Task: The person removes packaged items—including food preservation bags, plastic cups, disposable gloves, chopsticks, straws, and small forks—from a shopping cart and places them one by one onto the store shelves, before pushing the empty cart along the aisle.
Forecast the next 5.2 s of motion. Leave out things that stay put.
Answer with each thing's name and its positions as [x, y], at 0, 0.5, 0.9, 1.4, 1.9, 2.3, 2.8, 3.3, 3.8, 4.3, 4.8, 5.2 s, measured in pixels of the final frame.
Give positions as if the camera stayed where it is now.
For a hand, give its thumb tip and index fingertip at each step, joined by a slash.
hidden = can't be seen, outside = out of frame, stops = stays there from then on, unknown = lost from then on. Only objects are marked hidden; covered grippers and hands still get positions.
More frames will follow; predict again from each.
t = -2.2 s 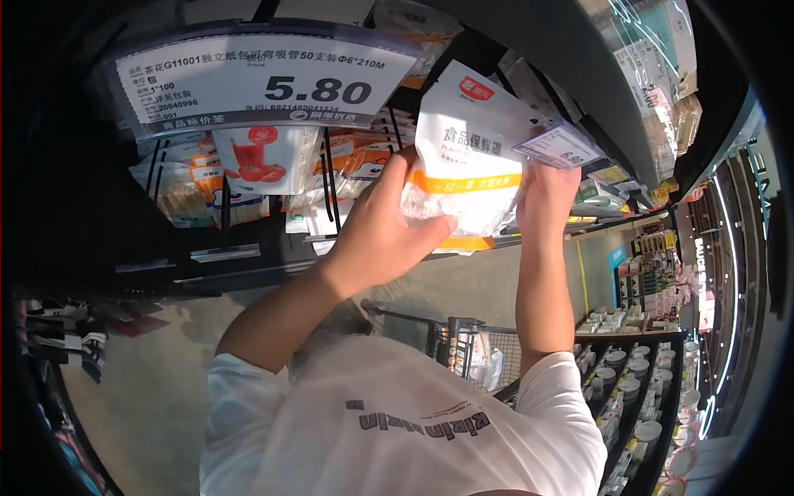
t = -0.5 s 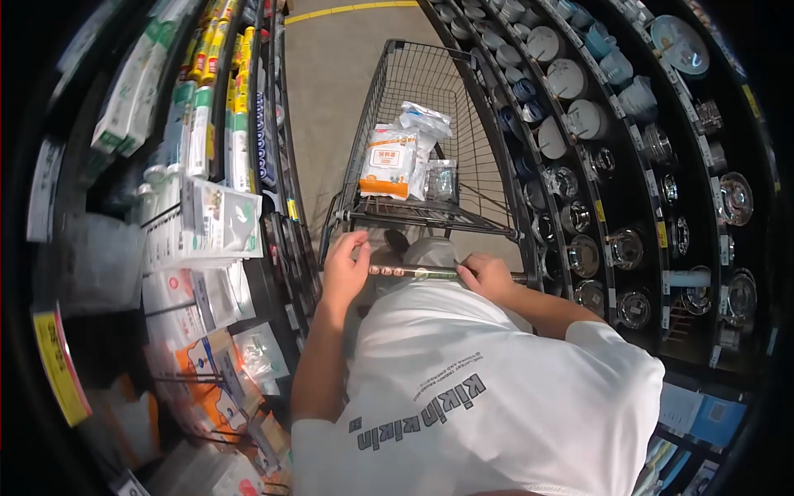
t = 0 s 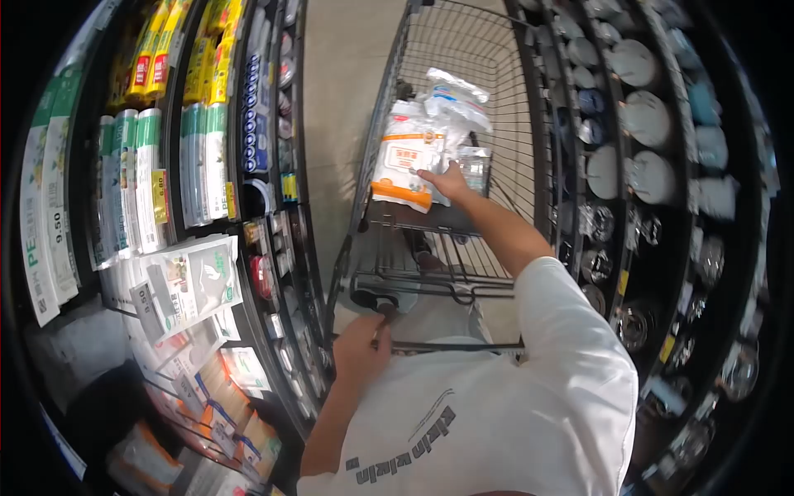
orange and white 200-count cover bag: [408, 164] [403, 154] [434, 212] [303, 428] [244, 433] [240, 433] [223, 458] [239, 489] [188, 461] [154, 431] [155, 426] [143, 418]
black wire shopping cart: [447, 167] [427, 146] [415, 140] stops
left hand: [382, 328]/[380, 319] [393, 330]/[389, 319] [336, 390]/[326, 377] [290, 447]/[221, 415] [284, 477]/[224, 440] outside/[239, 445] outside outside outside outside/[128, 480] [133, 495]/[123, 485] [129, 474]/[121, 466]
right hand: [421, 167]/[446, 158] [414, 158]/[414, 154] [495, 210]/[473, 154] [300, 479]/[241, 443] [195, 473]/[195, 436] [196, 485]/[199, 454] [240, 408]/[232, 397] outside [142, 486]/[129, 467] [95, 449]/[86, 439] [82, 424]/[78, 411] [124, 417]/[113, 405]

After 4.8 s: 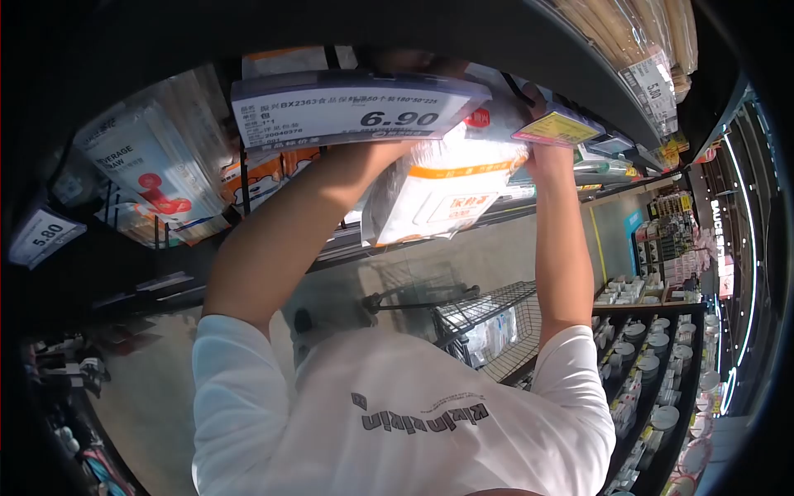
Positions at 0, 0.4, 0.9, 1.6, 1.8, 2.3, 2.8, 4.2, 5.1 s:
orange and white 200-count cover bag: [444, 174] [431, 143] [402, 99] [413, 82] stops
clear pack of plastic cups: hidden hidden hidden [501, 329] [501, 329] [501, 329] [507, 325] [520, 359] [510, 350]
black wire shopping cart: [494, 329] [494, 329] [494, 329] [494, 329] [494, 329] [504, 349] [521, 331] [562, 392] [542, 367]
left hand: [473, 74]/[463, 56] [441, 73]/[425, 50] [412, 119]/[386, 75] [428, 296]/[434, 287] [446, 331]/[449, 327] [474, 368]/[480, 359] [484, 365]/[487, 356] [498, 395]/[501, 362] [494, 378]/[491, 360]
right hand: [530, 101]/[518, 90] [460, 130]/[462, 115] [430, 83]/[447, 78] [484, 326]/[487, 324] [472, 399]/[473, 399] [508, 360]/[508, 364] [510, 335]/[502, 333] [519, 409]/[527, 385] [493, 383]/[499, 381]

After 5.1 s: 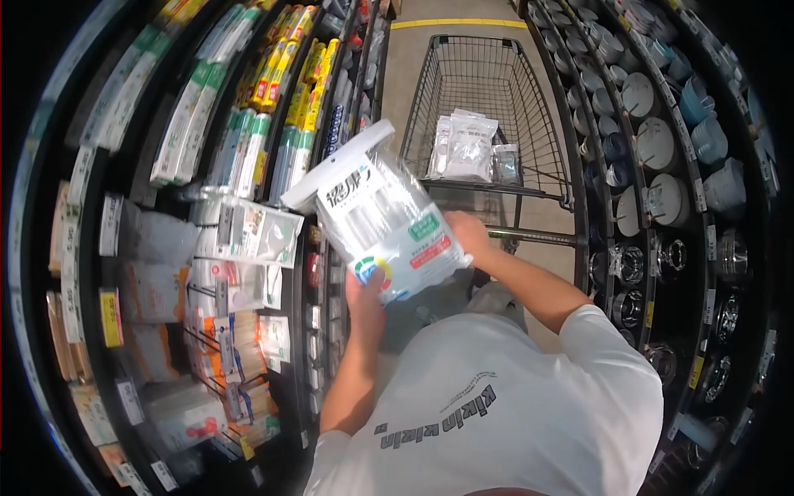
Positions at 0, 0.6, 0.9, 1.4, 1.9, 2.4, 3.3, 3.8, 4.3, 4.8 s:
clear pack of plastic cups: [378, 217] [444, 130] [448, 114] [461, 66] [450, 34] [436, 14] outside outside outside outside
black wire shopping cart: [478, 136] [512, 89] [510, 73] [484, 37] [468, 10] outside outside outside outside [462, 1]
left hand: [379, 269]/[371, 254] [428, 141]/[426, 143] [435, 118]/[434, 122] [451, 69]/[452, 73] [443, 31]/[443, 36] [426, 9]/[426, 14] outside outside outside outside
right hand: [436, 238]/[441, 226] [512, 208]/[523, 201] [519, 160]/[527, 138] [528, 103]/[533, 88] [509, 49]/[514, 42] [466, 14]/[472, 21] outside outside outside outside

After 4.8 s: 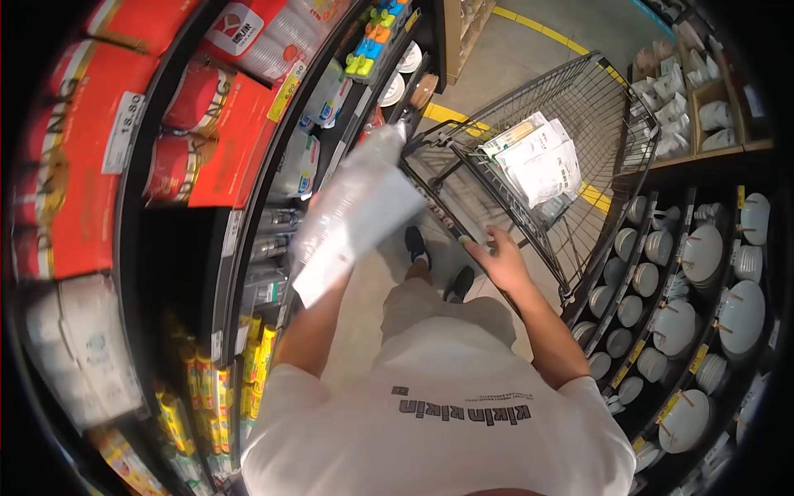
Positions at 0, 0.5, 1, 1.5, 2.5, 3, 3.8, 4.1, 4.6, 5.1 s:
clear pack of plastic cups: [354, 217] [338, 114] [338, 107] [347, 90] [342, 100] [335, 99] [335, 99] hidden hidden hidden
black wire shopping cart: [546, 174] [565, 174] [548, 181] [543, 174] [555, 183] [535, 173] [540, 196] [540, 217] [516, 241] [475, 294]
left hand: [325, 198]/[344, 187] [337, 124]/[325, 131] [346, 130]/[335, 130] [339, 117]/[323, 110] [325, 102]/[324, 120] [387, 170]/[386, 160] [437, 336]/[436, 326] [407, 395]/[410, 384] [377, 436]/[376, 428] [370, 476]/[364, 466]
right hand: [474, 244]/[488, 231] [474, 240]/[486, 235] [473, 253]/[489, 246] [471, 268]/[487, 259] [469, 269]/[483, 258] [472, 271]/[486, 265] [470, 347]/[477, 335] [468, 439]/[474, 423] [419, 433]/[431, 432] [398, 469]/[411, 464]

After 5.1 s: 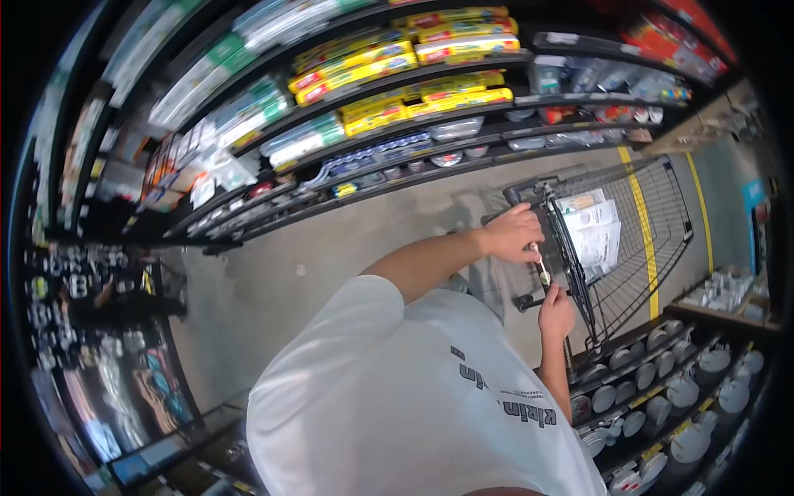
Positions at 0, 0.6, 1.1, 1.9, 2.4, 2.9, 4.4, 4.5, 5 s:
white PE cover bag with gold lettering: [595, 238] [595, 238] [595, 238] [595, 238] [595, 238] [280, 306] [247, 266] [198, 250] [136, 240]
black wire shopping cart: [602, 248] [396, 247] [369, 320] [213, 323] [179, 301] [239, 310] [154, 229] stops
left hand: [535, 259]/[539, 242] [389, 299]/[402, 281] [304, 317]/[312, 304] [219, 320]/[222, 316] [196, 308]/[199, 306] [206, 299]/[208, 297] [200, 283]/[212, 241] [180, 282]/[191, 253] [141, 246]/[133, 253]
right hand: [555, 284]/[552, 297] [443, 323]/[449, 331] [332, 343]/[340, 351] [251, 361]/[256, 365] [221, 348]/[228, 354] [268, 323]/[278, 326] [230, 298]/[261, 305] [202, 292]/[225, 288] [138, 256]/[134, 251]

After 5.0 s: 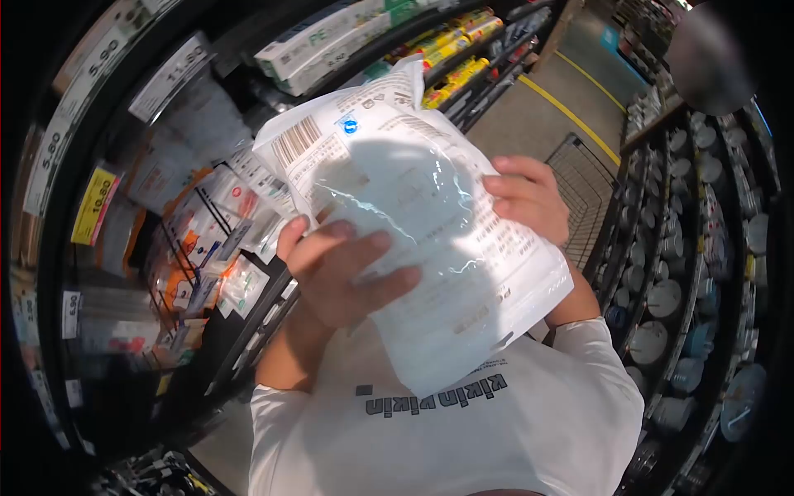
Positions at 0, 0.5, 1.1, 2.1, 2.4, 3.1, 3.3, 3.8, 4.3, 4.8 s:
white PE cover bag with gold lettering: [416, 229] [238, 227] [240, 199] [226, 175] [183, 182] [162, 176] [168, 168] [188, 160] [190, 139] [166, 140]
left hand: [392, 268]/[413, 275] [335, 281]/[337, 296] [326, 287]/[326, 293] [247, 202]/[248, 188] [240, 203]/[240, 186] [205, 178]/[198, 164] [161, 147]/[171, 136] [161, 125]/[166, 129] [155, 104]/[158, 99] [213, 253]/[209, 217]
right hand: [486, 225]/[493, 202] [404, 205]/[418, 176] [373, 153]/[360, 125] [360, 188]/[359, 200] [304, 130]/[304, 101] [203, 79]/[216, 53] [212, 69]/[219, 49] [200, 80]/[206, 46] [218, 146]/[213, 98] [293, 163]/[288, 135]

